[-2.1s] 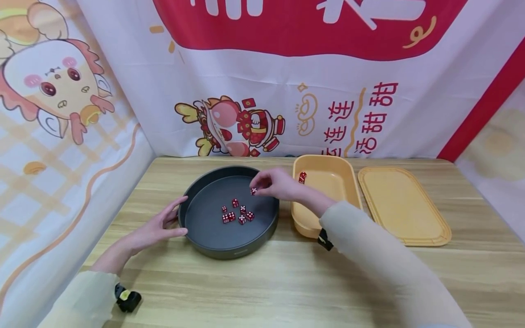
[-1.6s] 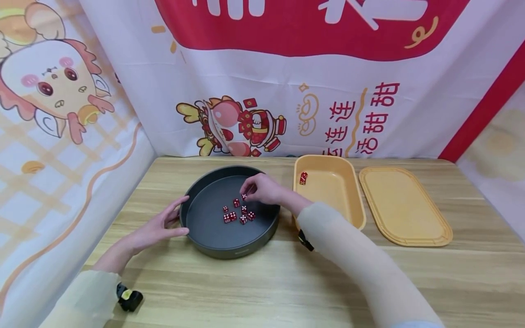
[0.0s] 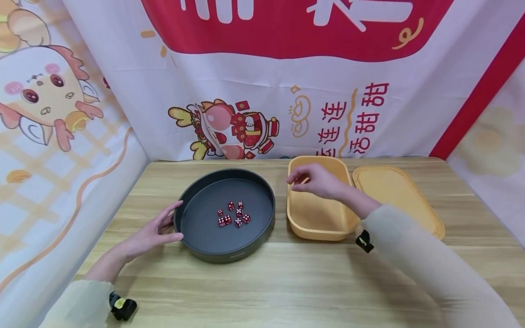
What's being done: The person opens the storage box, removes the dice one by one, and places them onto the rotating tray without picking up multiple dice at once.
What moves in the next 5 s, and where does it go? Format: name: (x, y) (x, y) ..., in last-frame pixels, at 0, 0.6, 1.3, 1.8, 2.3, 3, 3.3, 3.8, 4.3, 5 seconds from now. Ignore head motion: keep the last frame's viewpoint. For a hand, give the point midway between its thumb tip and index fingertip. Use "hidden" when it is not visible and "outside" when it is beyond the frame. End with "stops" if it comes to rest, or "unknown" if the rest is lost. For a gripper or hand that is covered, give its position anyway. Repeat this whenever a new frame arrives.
red die with white pips: (296, 183) (296, 183) (299, 188) (300, 195) (297, 189) (271, 192) (254, 198) (226, 210) (212, 213) (214, 218)
right hand: (286, 187) (292, 188) (293, 188) (295, 197) (290, 193) (265, 193) (247, 200) (221, 210) (206, 213) (214, 213)

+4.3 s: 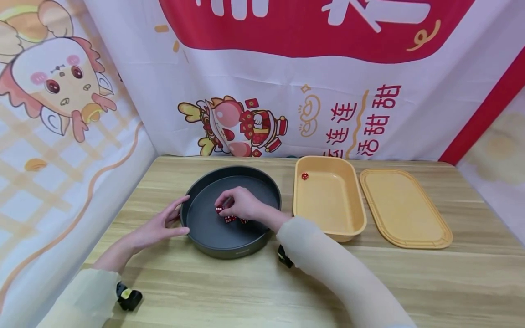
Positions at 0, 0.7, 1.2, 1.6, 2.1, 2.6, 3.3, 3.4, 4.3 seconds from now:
red die with white pips: (304, 176) (304, 176) (304, 176) (304, 176) (304, 176) (305, 176) (306, 193) stops
right hand: (214, 210) (221, 210) (247, 205) (279, 187) (302, 181) (300, 181) (301, 192) stops

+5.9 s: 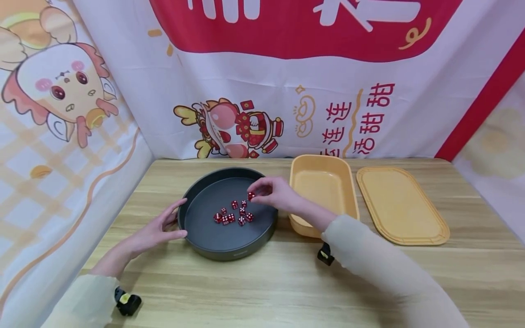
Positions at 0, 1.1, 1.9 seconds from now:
red die with white pips: (251, 196) (230, 212) (232, 212)
right hand: (246, 196) (222, 205) (239, 199)

